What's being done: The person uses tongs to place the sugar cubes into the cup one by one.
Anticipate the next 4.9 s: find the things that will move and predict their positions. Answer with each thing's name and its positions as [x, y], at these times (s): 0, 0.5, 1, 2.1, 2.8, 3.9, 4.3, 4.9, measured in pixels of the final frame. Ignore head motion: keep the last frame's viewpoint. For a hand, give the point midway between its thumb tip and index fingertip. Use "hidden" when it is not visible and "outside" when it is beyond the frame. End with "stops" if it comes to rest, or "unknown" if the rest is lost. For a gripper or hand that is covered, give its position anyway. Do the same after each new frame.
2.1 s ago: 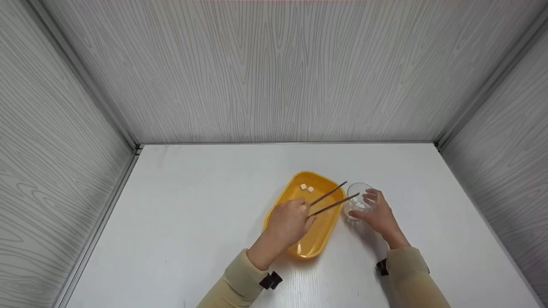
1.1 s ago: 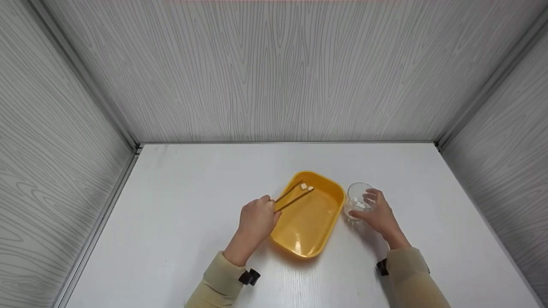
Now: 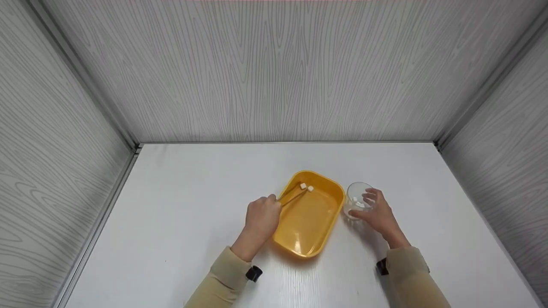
metal tongs: [285, 198] [285, 198] [285, 198] [282, 201] [279, 205] [298, 204] [315, 206] [318, 206]
white sugar cube: [303, 186] [303, 186] [304, 187] [303, 188] [304, 187] [335, 183] [353, 188] hidden
left hand: [271, 203] [271, 203] [271, 204] [268, 207] [268, 211] [287, 209] [302, 210] [305, 211]

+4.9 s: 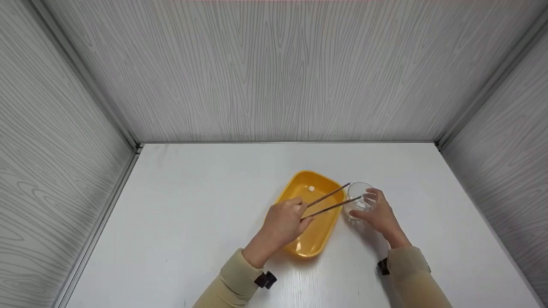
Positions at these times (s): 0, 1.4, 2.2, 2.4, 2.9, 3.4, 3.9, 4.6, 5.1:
metal tongs: [319, 206] [286, 203] [289, 201] [289, 202] [289, 201] [289, 202] [288, 203] [286, 206] [295, 205]
white sugar cube: [312, 188] [312, 188] [312, 188] [312, 188] [310, 188] [311, 189] [311, 190] [312, 189] [324, 187]
left hand: [305, 211] [276, 209] [277, 207] [277, 207] [277, 205] [277, 206] [276, 209] [275, 212] [283, 211]

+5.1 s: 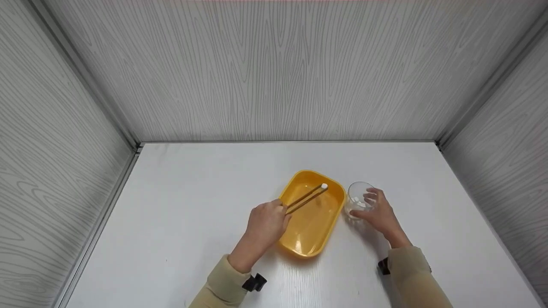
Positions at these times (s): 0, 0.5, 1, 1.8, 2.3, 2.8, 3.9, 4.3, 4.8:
metal tongs: [295, 204] [310, 205] [326, 207] [304, 198] [282, 193] [256, 195] [243, 204] [243, 206] [243, 210]
white sugar cube: [325, 186] [341, 188] [356, 191] hidden hidden hidden hidden hidden hidden
left hand: [283, 211] [297, 212] [311, 214] [293, 205] [274, 199] [249, 201] [235, 210] [238, 213] [237, 222]

